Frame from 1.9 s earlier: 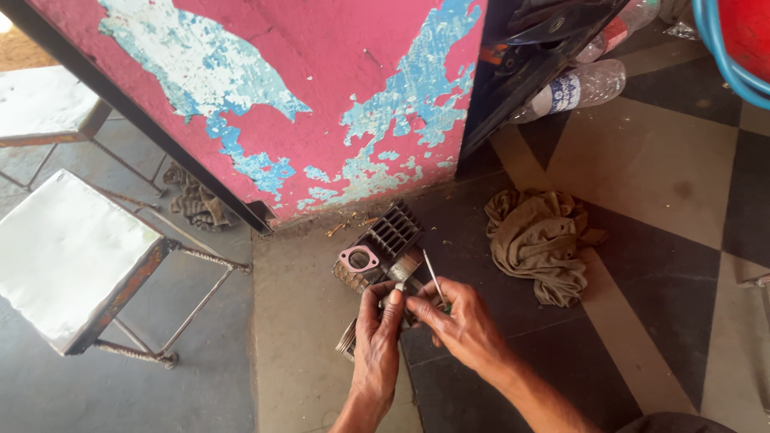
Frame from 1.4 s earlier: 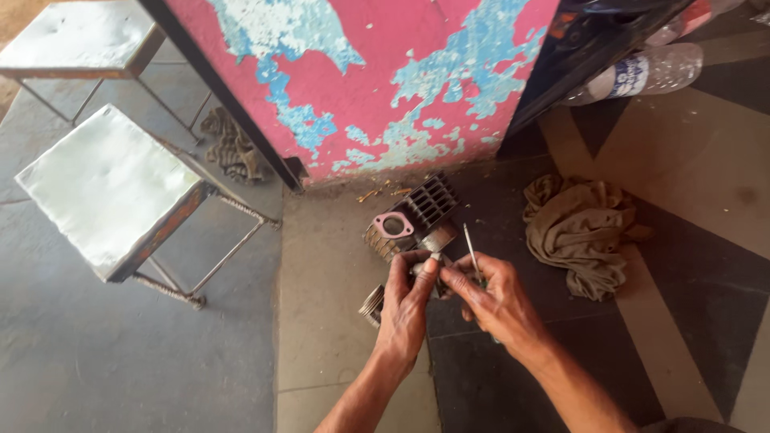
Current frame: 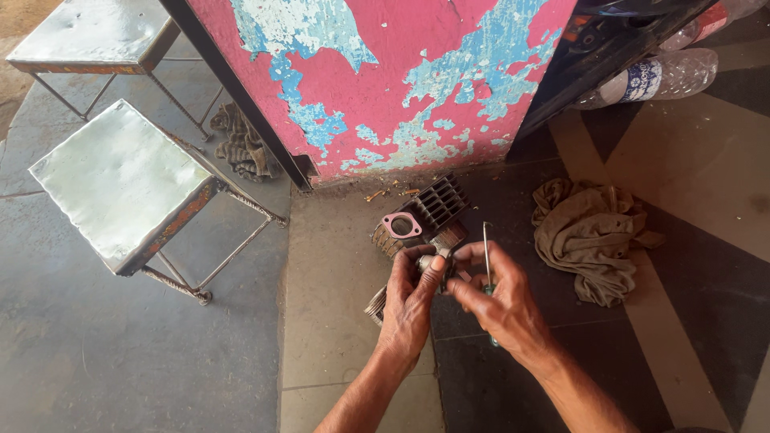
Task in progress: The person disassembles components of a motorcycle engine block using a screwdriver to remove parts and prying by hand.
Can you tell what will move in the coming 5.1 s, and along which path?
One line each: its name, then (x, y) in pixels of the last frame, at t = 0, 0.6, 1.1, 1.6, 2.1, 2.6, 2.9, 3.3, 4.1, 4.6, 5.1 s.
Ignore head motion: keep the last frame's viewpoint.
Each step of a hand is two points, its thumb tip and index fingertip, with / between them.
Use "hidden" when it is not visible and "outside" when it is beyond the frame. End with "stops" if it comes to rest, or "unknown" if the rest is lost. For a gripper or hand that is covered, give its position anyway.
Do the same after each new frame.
green-handled screwdriver: (490, 281) (489, 279) (491, 279) (489, 272) (497, 282) (490, 295) (472, 297) (471, 294) (469, 300) (469, 281) (464, 289)
small flanged metal tensioner housing: (436, 263) (434, 263) (434, 264) (436, 269) (424, 263) (426, 262) (414, 250) (413, 248) (412, 249) (403, 246) (402, 242)
left hand: (439, 258)/(438, 250) (436, 258)/(435, 250) (437, 257)/(436, 250) (463, 280)/(436, 253) (408, 246)/(424, 242) (418, 250)/(432, 237) (413, 246)/(415, 230) (418, 248)/(410, 224) (423, 249)/(404, 221) (413, 243)/(398, 218) (414, 242)/(399, 215)
right hand: (452, 284)/(456, 265) (452, 280)/(455, 264) (452, 285)/(451, 273) (478, 302)/(478, 289) (486, 295)/(481, 266) (474, 306)/(471, 279) (462, 285)/(446, 304) (452, 297)/(460, 281) (450, 311)/(455, 278) (464, 288)/(461, 265) (450, 297)/(462, 287)

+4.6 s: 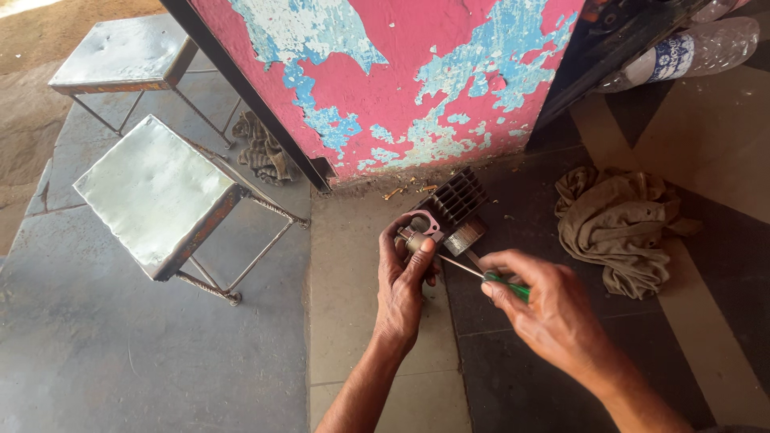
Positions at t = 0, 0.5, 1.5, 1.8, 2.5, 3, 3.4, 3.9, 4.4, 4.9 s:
green-handled screwdriver: (487, 278) (483, 286) (480, 286) (479, 287) (478, 286) (476, 283) (470, 282) (478, 285) stops
right hand: (482, 285)/(479, 262) (469, 294)/(482, 284) (470, 295)/(483, 289) (476, 277)/(474, 302) (469, 296)/(478, 292) (466, 287)/(470, 294) (471, 286)/(469, 298) (465, 288)/(470, 293) (461, 292)/(470, 288) (465, 291)/(472, 297)

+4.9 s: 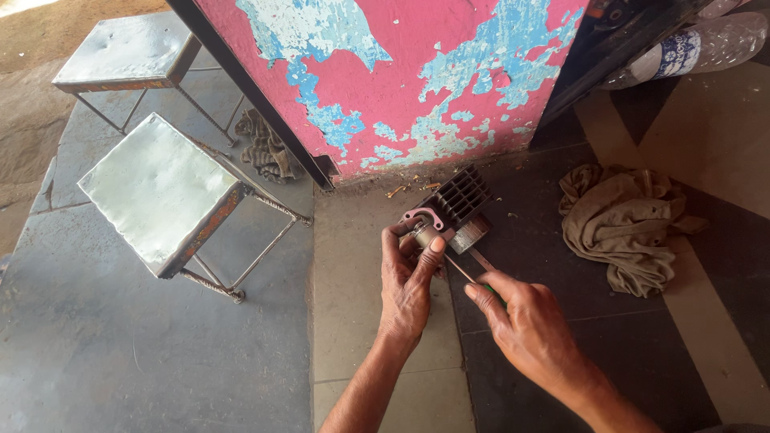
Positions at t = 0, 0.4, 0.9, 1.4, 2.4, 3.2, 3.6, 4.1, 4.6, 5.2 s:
left hand: (439, 239)/(424, 224) (434, 237)/(424, 223) (426, 235)/(419, 221) (425, 235)/(419, 220) (428, 236)/(419, 216) (431, 236)/(423, 215) (430, 237)/(425, 215) (429, 236)/(417, 209) stops
right hand: (470, 290)/(476, 297) (467, 288)/(468, 303) (476, 285)/(464, 286) (478, 283)/(460, 293) (473, 290)/(459, 290) (458, 301)/(465, 303) (468, 292)/(460, 305) (466, 290)/(463, 306) (465, 290)/(463, 304) (469, 291)/(456, 294)

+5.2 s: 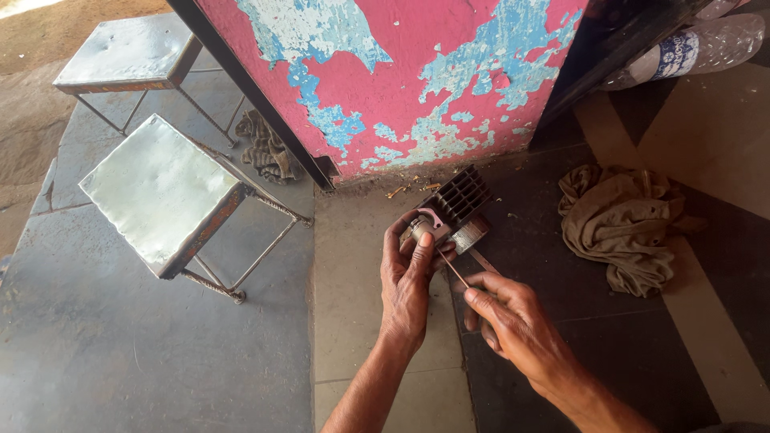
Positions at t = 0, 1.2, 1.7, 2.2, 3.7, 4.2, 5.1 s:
green-handled screwdriver: (468, 287) (513, 278) (514, 255) (511, 259) (541, 245) (540, 260) hidden
small flanged metal tensioner housing: (425, 232) (422, 234) (475, 270) (478, 274) (464, 257) (455, 261) (461, 259)
small dark metal plunger: hidden (502, 297) (502, 297) (502, 297) (502, 297) (502, 297) (487, 259)
left hand: (424, 234)/(419, 213) (447, 242)/(418, 209) (492, 283)/(485, 246) (498, 287)/(490, 254) (484, 266)/(468, 247) (439, 244)/(446, 235) (440, 249)/(446, 245)
right hand: (468, 291)/(455, 294) (513, 283)/(502, 288) (486, 269)/(491, 256) (492, 268)/(500, 255) (514, 250)/(519, 244) (538, 268)/(543, 245) (499, 262)/(491, 250)

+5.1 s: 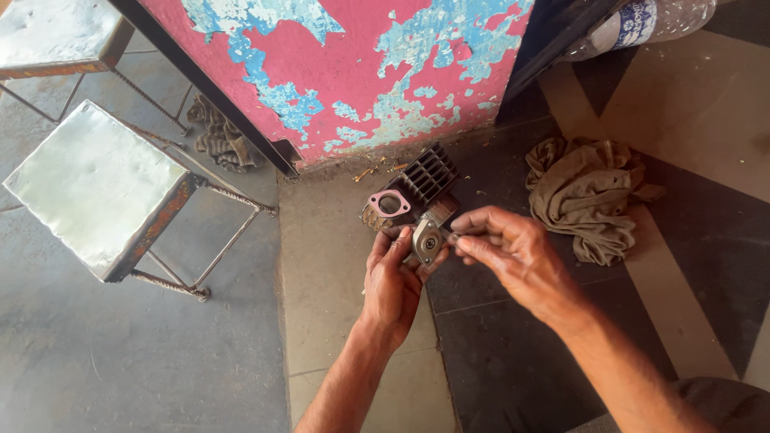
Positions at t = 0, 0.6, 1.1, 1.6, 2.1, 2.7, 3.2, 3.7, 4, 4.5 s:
right hand: (465, 242)/(456, 231) (448, 253)/(439, 240) (451, 247)/(444, 232) (442, 257)/(439, 234) (444, 253)/(444, 232) (444, 246)/(452, 243) (443, 252)/(445, 230) (444, 254)/(443, 231) (446, 253)/(446, 231) (443, 248)/(448, 242)

